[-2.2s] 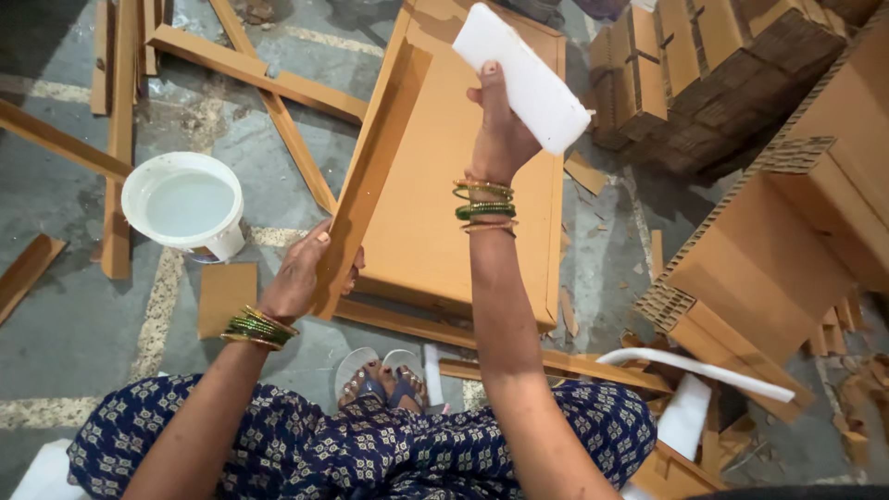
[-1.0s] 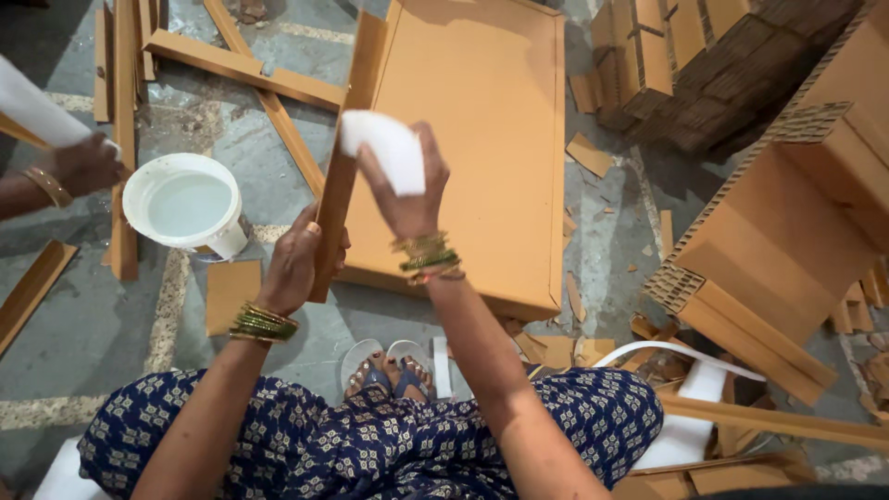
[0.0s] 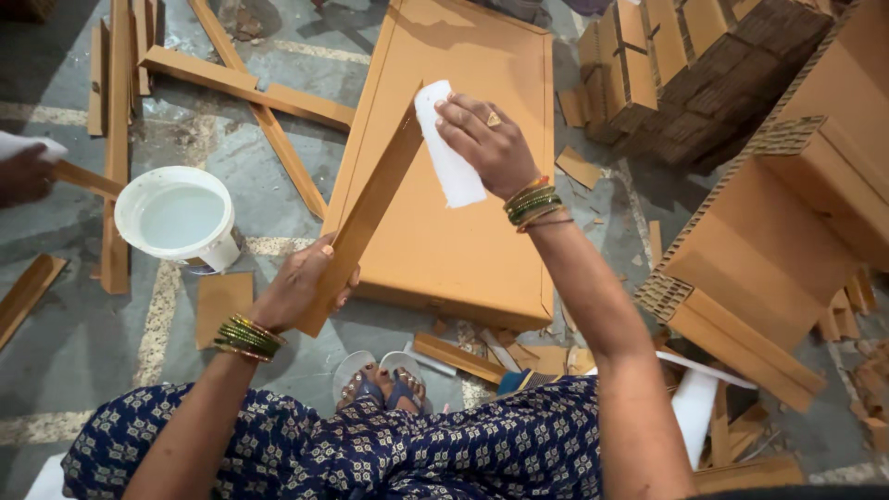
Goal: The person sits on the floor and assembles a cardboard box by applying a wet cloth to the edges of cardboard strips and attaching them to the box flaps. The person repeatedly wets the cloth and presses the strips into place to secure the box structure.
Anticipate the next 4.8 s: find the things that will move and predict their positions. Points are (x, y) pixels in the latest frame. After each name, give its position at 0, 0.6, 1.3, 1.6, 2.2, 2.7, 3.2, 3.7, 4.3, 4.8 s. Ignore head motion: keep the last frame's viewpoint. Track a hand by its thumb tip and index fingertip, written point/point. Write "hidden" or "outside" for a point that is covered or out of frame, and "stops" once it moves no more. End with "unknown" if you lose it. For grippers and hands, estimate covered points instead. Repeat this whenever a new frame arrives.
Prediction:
short cardboard angle strip: (365, 211) (370, 195) (337, 188) (337, 190) (338, 185) (328, 190) (125, 163) (158, 153) (212, 162) (215, 164)
small white foam cloth: (450, 144) (477, 128) (357, 283) (378, 184) (444, 97) (337, 250) (330, 264) (274, 286) hidden hidden
left hand: (329, 246)/(359, 241) (325, 240)/(355, 228) (300, 233)/(329, 216) (300, 235)/(334, 225) (306, 231)/(338, 222) (305, 226)/(331, 217) (127, 187)/(147, 173) (161, 202)/(170, 174) (194, 206)/(231, 195) (203, 211)/(235, 201)
right hand: (453, 141)/(444, 123) (479, 124)/(467, 102) (360, 269)/(337, 257) (378, 184)/(360, 149) (426, 96)/(427, 72) (337, 242)/(320, 218) (326, 263)/(316, 241) (251, 286)/(256, 282) (281, 239)/(280, 221) (274, 243)/(278, 230)

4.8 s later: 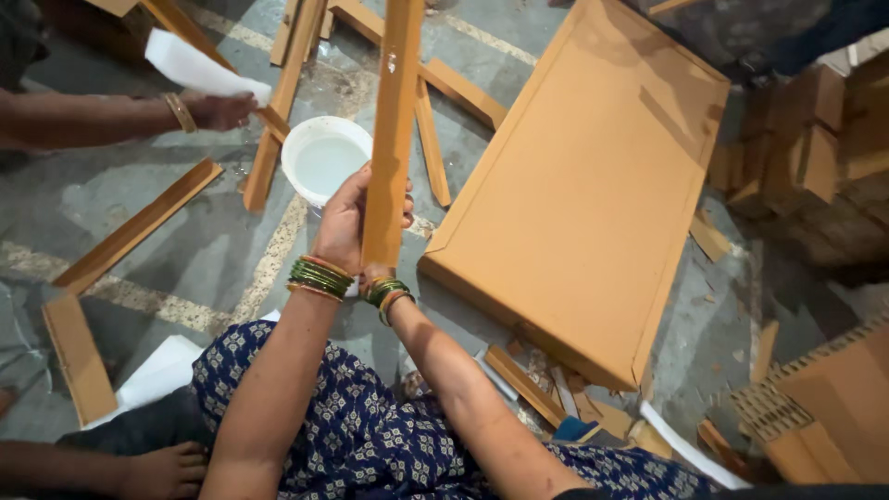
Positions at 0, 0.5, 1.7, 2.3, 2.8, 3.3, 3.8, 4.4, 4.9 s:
short cardboard angle strip: (393, 132) (393, 117) (323, 123) (455, 181) (499, 212) (476, 211) (469, 211) (551, 249) (589, 309)
left hand: (367, 172)/(395, 172) (363, 174)/(391, 167) (302, 158)/(334, 145) (430, 213)/(447, 214) (478, 247)/(489, 236) (468, 247)/(471, 233) (459, 246)/(462, 231) (516, 298)/(506, 295) (537, 305)/(536, 300)
right hand: (393, 214)/(403, 203) (364, 240)/(369, 230) (322, 272)/(327, 259) (517, 282)/(526, 263) (616, 325)/(619, 313) (683, 416)/(564, 372) (654, 341)/(619, 320) (635, 302)/(650, 279) (587, 329)/(592, 307)

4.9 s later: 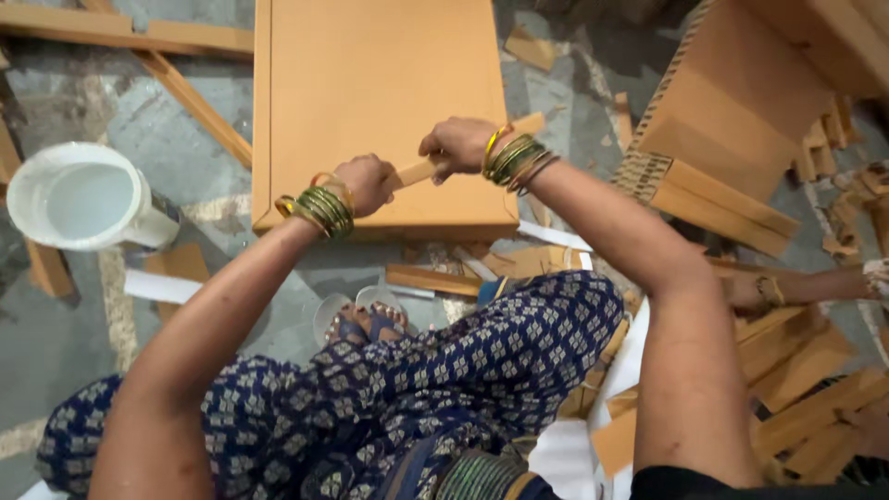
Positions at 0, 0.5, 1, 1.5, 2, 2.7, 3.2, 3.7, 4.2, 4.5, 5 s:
short cardboard angle strip: (433, 167) (421, 159) (419, 189) (419, 188) (409, 185) (399, 185) (389, 190) (373, 186) stops
left hand: (389, 193)/(388, 189) (383, 175)/(382, 171) (390, 201)/(392, 195) (399, 199)/(410, 193) (393, 195)/(393, 186) (416, 187)/(418, 186) (409, 186)/(406, 186) (434, 180)/(427, 180) (413, 179)/(411, 181) (341, 196)/(340, 198) (347, 194)/(344, 194)
right hand: (437, 186)/(433, 164) (433, 172)/(435, 157) (434, 199)/(440, 186) (428, 194)/(430, 191) (427, 198)/(425, 178) (447, 193)/(449, 178) (446, 198)/(444, 180) (442, 185)/(441, 176) (446, 186)/(445, 177) (453, 183)/(446, 169) (413, 193)/(409, 179)

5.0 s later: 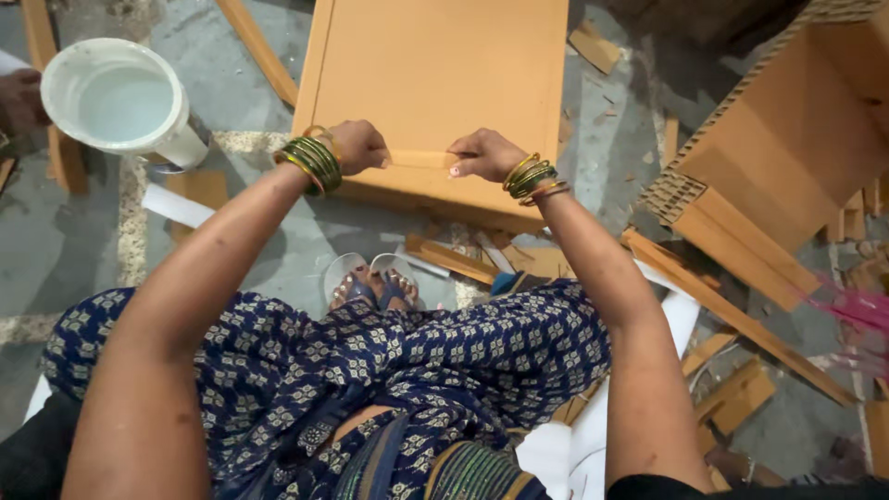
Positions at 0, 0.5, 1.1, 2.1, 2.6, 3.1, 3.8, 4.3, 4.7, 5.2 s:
short cardboard angle strip: (417, 160) (418, 165) (436, 171) (417, 166) (266, 27) (264, 55) (303, 73) (305, 58) stops
left hand: (387, 163)/(383, 162) (395, 162)/(391, 164) (389, 171)/(383, 172) (361, 179)/(363, 193) (272, 95)/(280, 97) (273, 101)/(279, 104) (300, 115)/(296, 118) (304, 112)/(292, 110) (296, 113)/(288, 117) (300, 115)/(291, 118)
right hand: (454, 177)/(452, 163) (447, 179)/(450, 170) (398, 175)/(397, 161) (402, 170)/(402, 172) (416, 101)/(417, 72) (454, 150)/(478, 117) (454, 150)/(477, 122) stops

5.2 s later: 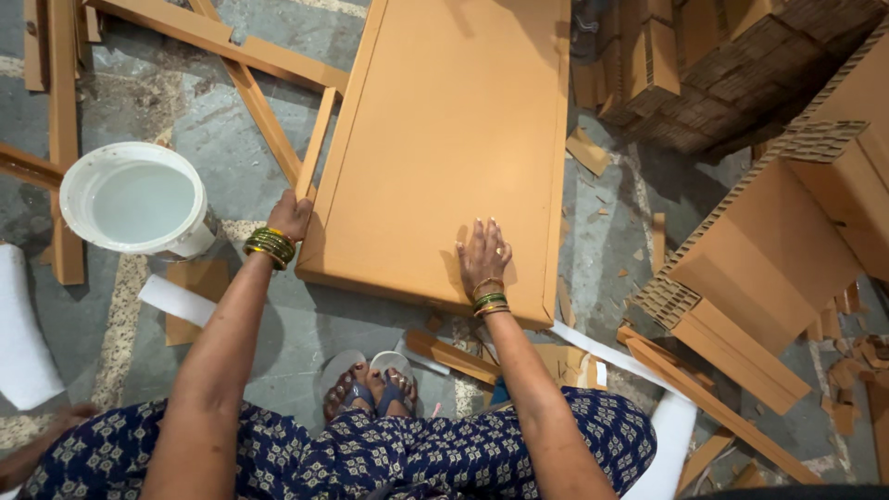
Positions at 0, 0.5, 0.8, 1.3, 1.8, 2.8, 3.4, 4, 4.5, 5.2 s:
short cardboard angle strip: (314, 150) (323, 144) (328, 140) (321, 145) (321, 145) (332, 152) (330, 150) (264, 100) (315, 174) (329, 176)
left hand: (309, 199)/(299, 200) (316, 196)/(307, 190) (319, 190)/(312, 190) (314, 196)/(310, 194) (313, 199)/(315, 195) (323, 209)/(315, 195) (323, 208)/(316, 198) (274, 147)/(276, 137) (307, 211)/(313, 209) (321, 214)/(331, 210)

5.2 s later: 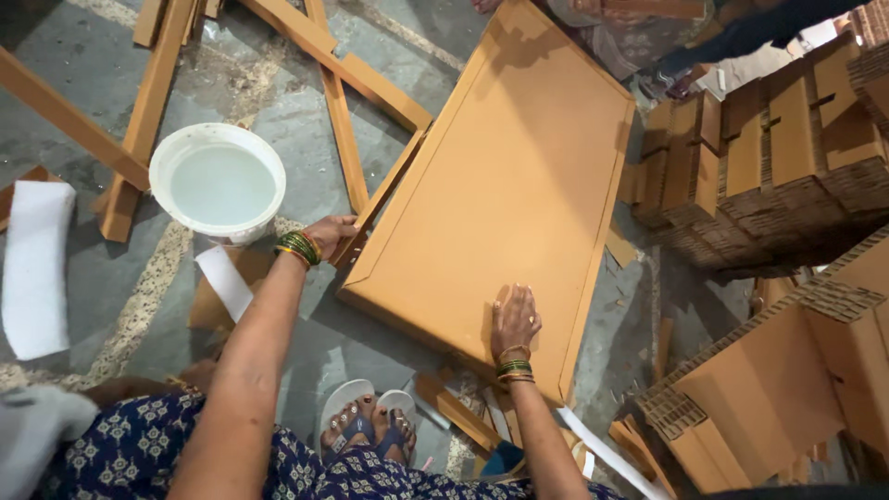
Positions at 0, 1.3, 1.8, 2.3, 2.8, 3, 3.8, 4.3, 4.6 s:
short cardboard angle strip: (379, 196) (323, 203) (333, 201) (331, 196) (339, 198) (347, 201) (340, 193) (337, 126) (337, 126)
left hand: (361, 229)/(370, 228) (382, 227)/(391, 230) (381, 229)/(390, 232) (380, 229)/(389, 230) (379, 230)/(388, 232) (378, 230)/(388, 229) (365, 217)/(374, 217) (356, 211)/(368, 214) (360, 210)/(369, 217)

